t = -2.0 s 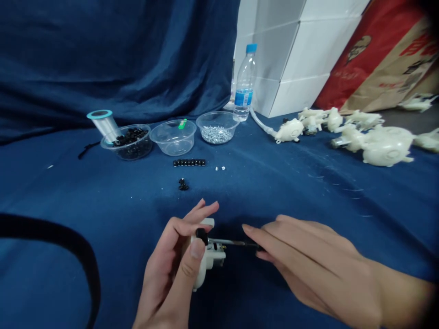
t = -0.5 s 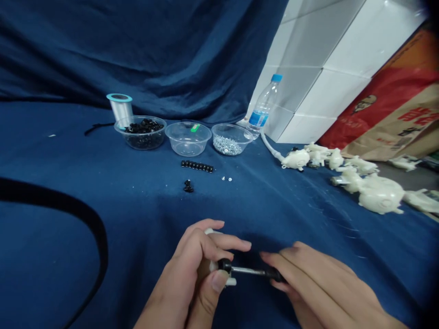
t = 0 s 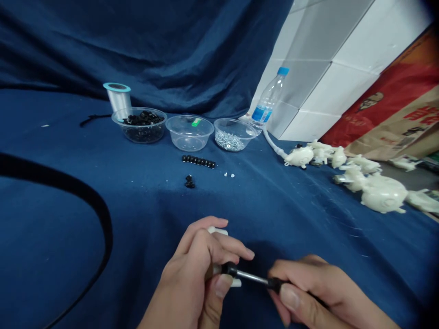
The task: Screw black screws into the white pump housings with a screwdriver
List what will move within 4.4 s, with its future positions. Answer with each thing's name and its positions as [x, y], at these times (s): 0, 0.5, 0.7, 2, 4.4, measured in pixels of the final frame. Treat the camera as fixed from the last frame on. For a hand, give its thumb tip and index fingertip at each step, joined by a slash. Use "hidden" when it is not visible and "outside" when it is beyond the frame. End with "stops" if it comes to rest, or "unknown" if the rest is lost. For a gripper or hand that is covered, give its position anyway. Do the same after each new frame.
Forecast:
white pump housing with motor and black fitting: hidden hidden [194, 231] [216, 248] [210, 253]
black-handled screwdriver: [276, 285] [262, 228] [245, 214] [254, 238] hidden
right hand: [273, 285]/[282, 322] [280, 232]/[255, 218] [268, 221]/[249, 200] [269, 240]/[251, 240] unknown

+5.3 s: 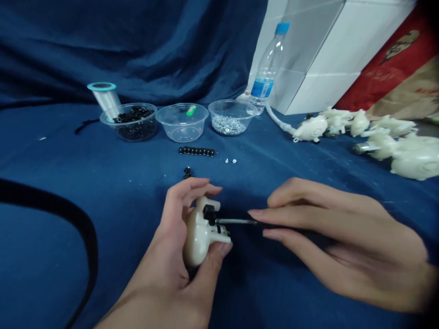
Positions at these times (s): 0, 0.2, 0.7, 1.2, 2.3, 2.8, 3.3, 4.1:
black-handled screwdriver: [257, 222] [252, 215] [254, 224] [253, 224] [255, 221] [259, 222] [259, 228] [280, 185]
left hand: [221, 231]/[213, 185] [222, 231]/[219, 197] [225, 235]/[219, 203] [224, 237]/[222, 215] [222, 235]/[211, 207] [225, 234]/[212, 206] [238, 233]/[223, 218] [196, 195]/[206, 197]
right hand: [273, 226]/[253, 221] [272, 216]/[253, 215] [259, 229]/[255, 234] [244, 219]/[265, 257] [257, 224]/[264, 245] [250, 228]/[251, 241] [254, 219]/[270, 252] [263, 184]/[260, 206]

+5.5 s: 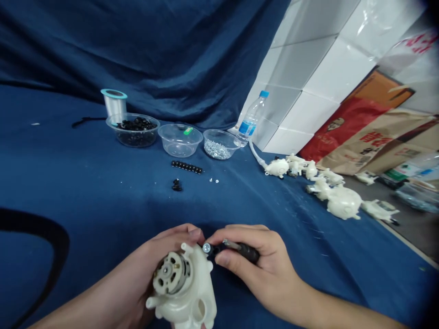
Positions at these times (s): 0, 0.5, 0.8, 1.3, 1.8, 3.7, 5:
white pump housing with motor and black fitting: hidden [180, 290] [181, 300] [182, 305] [183, 312] [200, 282] [198, 267]
black-handled screwdriver: [244, 250] [240, 256] [240, 261] [238, 274] [241, 307] [246, 264] [224, 242]
right hand: [210, 255]/[202, 251] [209, 254]/[199, 248] [213, 260]/[201, 259] [214, 265]/[205, 263] [216, 277]/[203, 273] [210, 258]/[206, 239] [205, 243]/[194, 242]

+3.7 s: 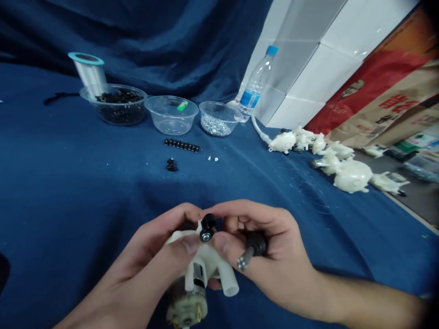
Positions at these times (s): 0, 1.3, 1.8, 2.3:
white pump housing with motor and black fitting: [198, 270] [195, 253] stops
black-handled screwdriver: [253, 248] [226, 224] [221, 228] [222, 227]
right hand: [210, 242]/[203, 222] [204, 226]/[189, 225] [207, 231]/[195, 235] [207, 230]/[190, 231]

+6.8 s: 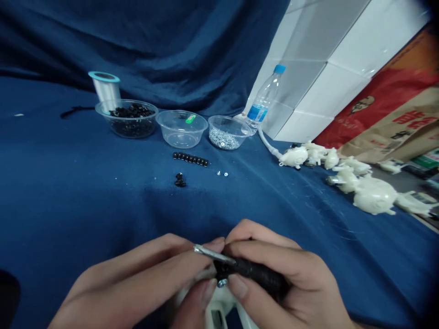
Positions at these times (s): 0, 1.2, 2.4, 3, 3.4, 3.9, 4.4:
white pump housing with motor and black fitting: [221, 309] [223, 273] [250, 287] [250, 288] [245, 245] [209, 240] [210, 256]
black-handled screwdriver: [246, 269] [269, 226] [287, 230] [286, 230] [294, 207] [247, 194] [252, 201]
left hand: [205, 273]/[245, 250] [207, 239]/[195, 233] [209, 284]/[209, 269] [206, 274]/[211, 245] [241, 248]/[221, 202] [219, 239]/[207, 207] [225, 257]/[217, 213]
right hand: [223, 270]/[208, 274] outside/[225, 219] outside/[246, 253] outside/[246, 255] [301, 235]/[268, 220] [246, 203]/[228, 218] [253, 216]/[226, 225]

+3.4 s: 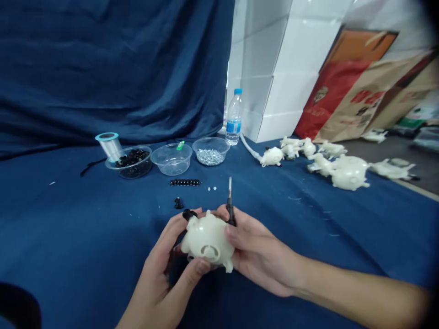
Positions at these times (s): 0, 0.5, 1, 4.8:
white pump housing with motor and black fitting: [208, 241] [186, 243] [185, 251] [160, 234]
black-handled screwdriver: [230, 212] [205, 210] [206, 214] [228, 213]
left hand: [206, 244]/[198, 217] [188, 241]/[185, 223] [191, 249]/[186, 226] [191, 227]/[179, 227]
right hand: [223, 229]/[224, 223] [200, 217]/[200, 227] [203, 224]/[197, 232] [229, 221]/[226, 213]

